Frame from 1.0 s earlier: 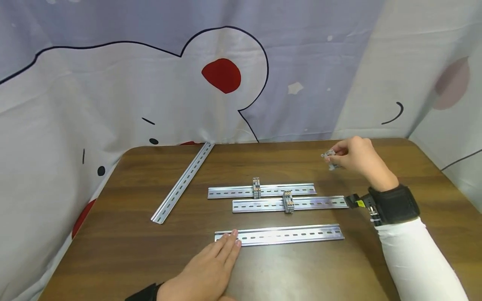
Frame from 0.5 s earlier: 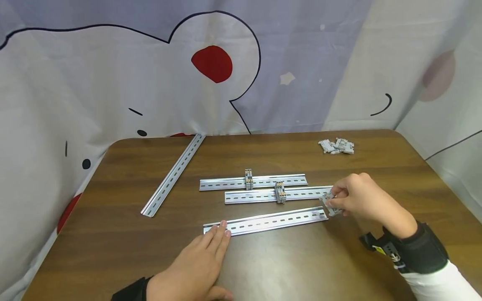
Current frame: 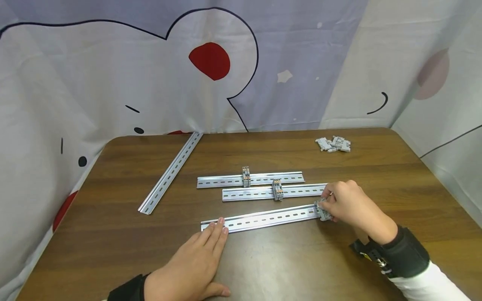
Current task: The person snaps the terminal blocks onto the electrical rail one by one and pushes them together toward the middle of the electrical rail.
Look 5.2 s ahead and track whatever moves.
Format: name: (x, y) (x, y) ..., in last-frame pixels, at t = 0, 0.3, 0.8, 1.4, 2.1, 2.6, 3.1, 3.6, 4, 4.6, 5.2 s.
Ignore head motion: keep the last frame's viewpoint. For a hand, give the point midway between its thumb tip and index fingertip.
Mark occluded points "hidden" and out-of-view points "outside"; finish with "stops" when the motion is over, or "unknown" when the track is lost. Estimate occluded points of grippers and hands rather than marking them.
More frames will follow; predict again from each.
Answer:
gray terminal block: (323, 210) (320, 210) (319, 209) (317, 209) (279, 215) (264, 217) stops
right hand: (316, 200) (318, 198) (314, 199) (315, 207) (278, 214) (264, 217) (282, 191) (310, 144) (319, 137) (314, 147) (317, 149)

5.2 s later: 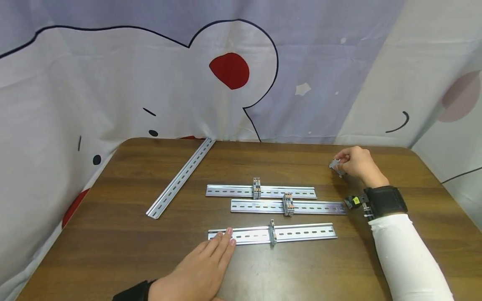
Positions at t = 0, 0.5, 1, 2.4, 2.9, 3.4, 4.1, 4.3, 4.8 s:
gray terminal block: (337, 167) (337, 168) (347, 201) (333, 228) (333, 229) (332, 229) (330, 227) (322, 228) (306, 229)
right hand: (332, 164) (334, 167) (343, 196) (330, 218) (331, 217) (327, 221) (329, 224) (321, 224) (305, 224)

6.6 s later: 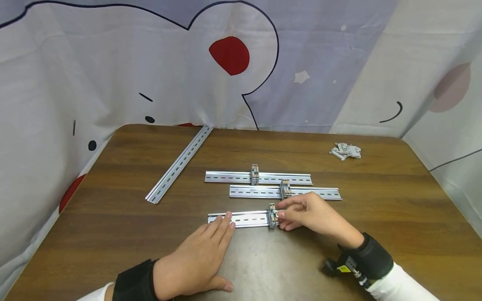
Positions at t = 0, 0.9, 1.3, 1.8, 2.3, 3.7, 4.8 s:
right hand: (274, 210) (325, 168) (338, 151) (347, 137) (342, 143) (340, 141) (342, 136)

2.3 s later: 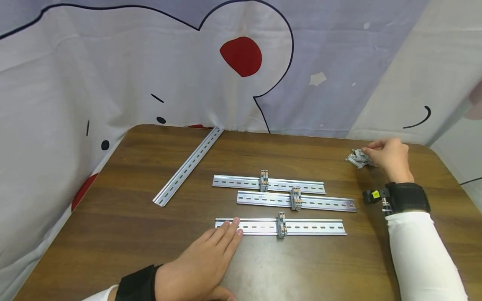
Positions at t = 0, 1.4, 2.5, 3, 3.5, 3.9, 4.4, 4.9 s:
gray terminal block: (366, 156) (360, 151) (366, 147) (366, 160) (365, 186) (356, 207) (350, 220) (345, 229)
right hand: (360, 150) (358, 147) (360, 143) (362, 156) (360, 181) (351, 199) (343, 211) (338, 221)

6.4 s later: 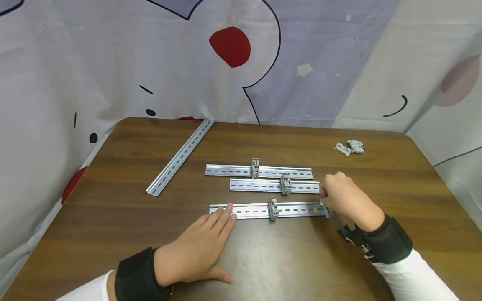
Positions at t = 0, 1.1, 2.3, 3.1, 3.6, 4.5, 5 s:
slotted metal rail: (271, 211) (271, 211) (271, 211) (271, 211) (271, 211) (271, 211) (254, 210)
gray terminal block: (271, 208) (271, 208) (271, 208) (271, 208) (271, 208) (271, 208) (254, 207)
gray terminal block: (275, 208) (275, 208) (275, 208) (275, 208) (275, 208) (275, 208) (256, 207)
gray terminal block: (326, 209) (325, 207) (312, 208) (298, 208) (285, 209) (276, 211) (259, 207)
right hand: (320, 200) (325, 203) (311, 205) (296, 206) (283, 205) (283, 208) (306, 205)

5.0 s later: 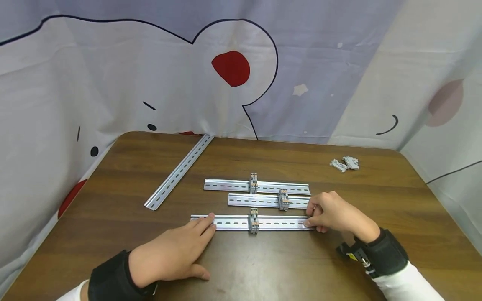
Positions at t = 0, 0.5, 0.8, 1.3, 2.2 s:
slotted metal rail: (252, 223) (242, 215) (241, 209) (241, 201) (241, 201)
metal rail with mounted terminal blocks: (283, 201) (283, 201) (283, 199) (282, 192) (282, 191)
gray terminal block: (252, 221) (240, 213) (239, 208) (238, 199) (239, 199)
gray terminal block: (254, 221) (243, 213) (241, 208) (241, 199) (241, 199)
gray terminal block: (257, 221) (245, 213) (243, 208) (243, 199) (244, 199)
left hand: (212, 247) (204, 232) (204, 222) (204, 214) unknown
right hand: (303, 219) (292, 214) (290, 212) (290, 205) unknown

